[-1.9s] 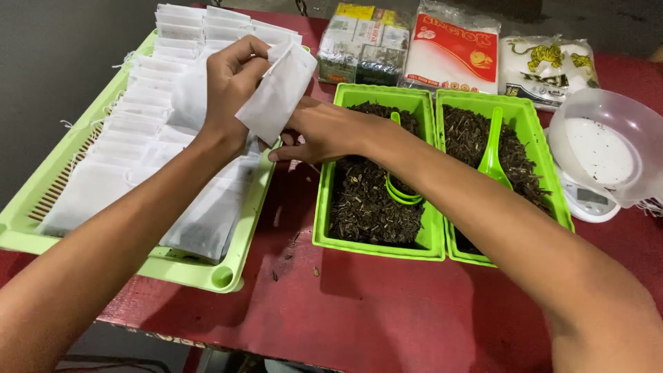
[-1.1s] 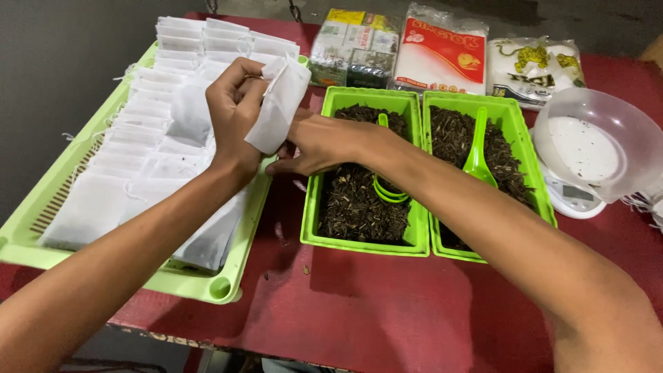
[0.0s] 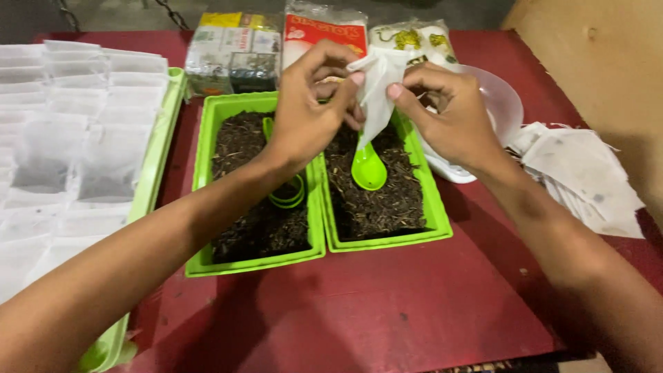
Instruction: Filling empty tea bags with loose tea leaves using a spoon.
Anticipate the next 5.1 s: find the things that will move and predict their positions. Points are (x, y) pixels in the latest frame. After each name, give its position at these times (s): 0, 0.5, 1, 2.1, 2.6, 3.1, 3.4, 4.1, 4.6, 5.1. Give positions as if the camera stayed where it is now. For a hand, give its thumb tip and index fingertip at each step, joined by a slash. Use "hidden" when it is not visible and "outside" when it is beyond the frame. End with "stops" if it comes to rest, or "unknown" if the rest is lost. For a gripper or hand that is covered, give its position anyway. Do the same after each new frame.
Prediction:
white drawstring tea bag: (377, 91) (360, 97) (331, 88) (358, 108) (362, 116) (367, 128) (344, 151) (354, 75) (362, 108) (376, 99)
green plastic soup spoon: (368, 164) (368, 164) (368, 164) (368, 164) (368, 164) (368, 164) (368, 164) (396, 107) (396, 95) (407, 96)
left hand: (362, 80)/(360, 67) (333, 93)/(342, 82) (308, 79)/(317, 76) (337, 96)/(357, 93) (341, 104)/(355, 104) (348, 113)/(361, 112) (336, 119)/(348, 123) (336, 96)/(338, 78) (348, 113)/(350, 104) (361, 92)/(369, 81)
right hand: (390, 90)/(389, 95) (400, 96)/(396, 76) (369, 124)/(375, 84) (373, 130)/(368, 96) (374, 131)/(365, 101) (392, 143)/(381, 70) (384, 134)/(378, 71) (409, 80)/(417, 76) (401, 91)/(402, 82) (410, 97)/(398, 90)

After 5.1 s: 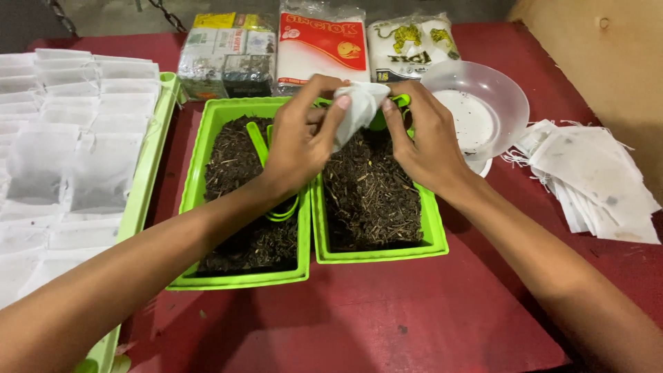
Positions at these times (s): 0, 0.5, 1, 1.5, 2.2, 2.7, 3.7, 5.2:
white drawstring tea bag: (357, 109) (350, 117) (334, 112) (337, 115) (356, 116) (347, 122) (345, 122) (325, 99)
green plastic soup spoon: (387, 107) (392, 100) (378, 117) (392, 113) (436, 71) (416, 79) (391, 70) (366, 116)
left hand: (342, 103)/(350, 91) (332, 110)/(337, 102) (323, 110)/(317, 109) (319, 113)/(320, 105) (333, 127)/(331, 108) (341, 132)/(341, 110) (334, 122)/(333, 100) (303, 87)/(311, 81)
right hand: (393, 106)/(380, 99) (396, 103)/(378, 93) (390, 99)/(386, 84) (402, 88)/(408, 63) (466, 30)/(481, 15) (446, 32)/(465, 11) (424, 69)/(446, 66) (295, 293)/(288, 252)

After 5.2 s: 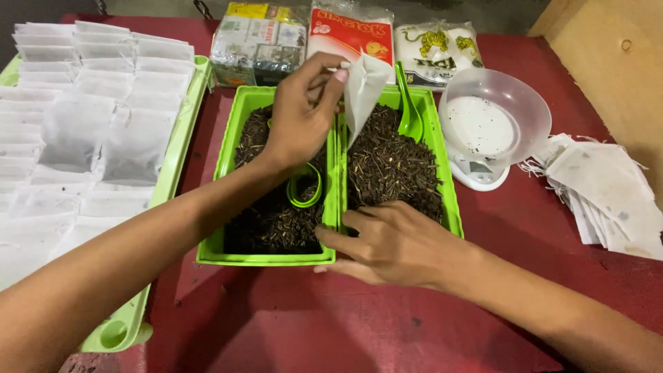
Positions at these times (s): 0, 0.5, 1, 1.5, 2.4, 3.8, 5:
white drawstring tea bag: (364, 91) (370, 115) (382, 90) (374, 104) (395, 119) (399, 116) (388, 102)
green tub of tea leaves: (273, 176) (275, 194) stops
green tub of tea leaves: (398, 170) (404, 183) stops
left hand: (344, 77)/(352, 72) (357, 100)/(361, 97) (358, 77)/(355, 80) (356, 93)/(362, 79) (382, 114)/(384, 103) (382, 107)/(378, 99) (376, 92)/(379, 74)
right hand: (322, 273)/(318, 233) (333, 298)/(320, 239) (383, 145)/(394, 136) (418, 131)/(413, 101) (410, 108)/(418, 97) (415, 111)/(423, 94) (415, 114)/(412, 83)

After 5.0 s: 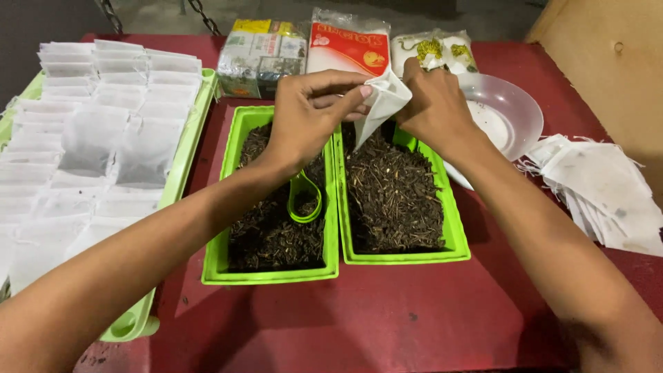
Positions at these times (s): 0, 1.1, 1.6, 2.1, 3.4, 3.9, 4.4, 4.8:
white drawstring tea bag: (379, 104) (355, 111) (350, 117) (360, 121) (362, 122) (362, 122) (369, 116) (379, 123)
green plastic soup spoon: hidden (396, 99) (400, 110) (406, 117) (407, 108) (405, 115) (415, 110) (463, 66)
left hand: (367, 94)/(369, 78) (338, 93)/(336, 87) (327, 96)/(338, 86) (345, 102)/(346, 100) (342, 101)/(346, 94) (351, 104)/(350, 99) (354, 104)/(355, 95) (377, 109)/(371, 99)
right hand: (410, 116)/(406, 86) (394, 111)/(392, 87) (410, 107)/(404, 105) (414, 101)/(410, 89) (420, 97)/(413, 88) (413, 101)/(411, 95) (428, 89)/(427, 85) (494, 32)/(489, 26)

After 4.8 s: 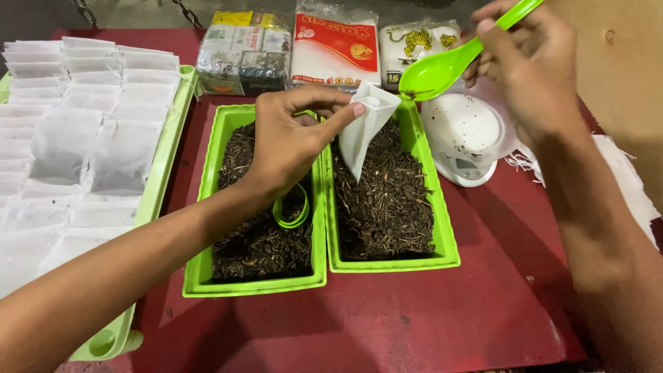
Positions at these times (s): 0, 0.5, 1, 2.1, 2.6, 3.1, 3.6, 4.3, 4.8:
white drawstring tea bag: (365, 124) (368, 128) (366, 130) (363, 112) (362, 124) (367, 127) (375, 137) (376, 145) (366, 116)
green plastic soup spoon: (452, 62) (434, 54) (413, 61) (417, 163) (415, 156) (440, 130) (471, 101) (441, 113) (433, 116)
left hand: (362, 110)/(356, 99) (367, 116)/(365, 103) (364, 114)/(362, 103) (355, 102)/(354, 92) (353, 105)/(351, 99) (360, 112)/(360, 107) (371, 129)/(370, 122) (377, 133)/(374, 124) (351, 104)/(352, 94)
right hand: (483, 26)/(478, 20) outside/(450, 24) (419, 43)/(418, 30) (419, 132)/(404, 130) (423, 133)/(413, 126) (466, 104)/(464, 98) (519, 80)/(516, 83) (467, 123)/(476, 113) (449, 124)/(454, 111)

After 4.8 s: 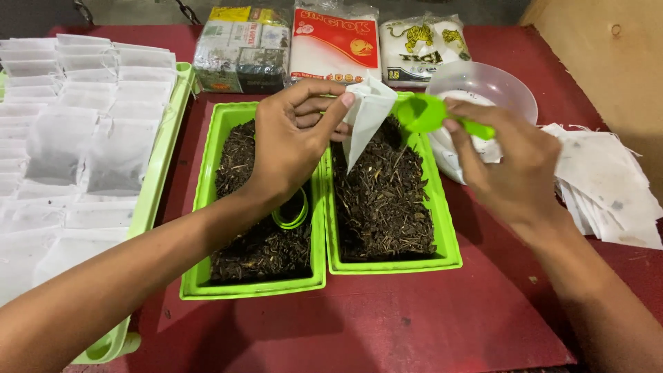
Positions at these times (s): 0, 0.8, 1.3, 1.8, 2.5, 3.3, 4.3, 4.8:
white drawstring tea bag: (367, 116) (359, 123) (362, 121) (364, 131) (371, 139) (370, 140) (361, 130) (364, 131)
green plastic soup spoon: (435, 116) (437, 136) (426, 151) (438, 144) (470, 87) (442, 96) (426, 132) (423, 136)
left hand: (351, 103)/(352, 93) (348, 116)/(349, 106) (349, 116)/(352, 107) (350, 116)/(353, 111) (364, 131)/(364, 116) (362, 129)/(363, 117) (350, 114)/(354, 109) (353, 119)/(354, 109)
right hand: (451, 124)/(456, 111) (456, 120)/(458, 108) (444, 131)/(443, 118) (459, 117)/(458, 100) (516, 50)/(518, 34) (470, 74)/(474, 60) (437, 112)/(433, 87) (430, 119)/(428, 94)

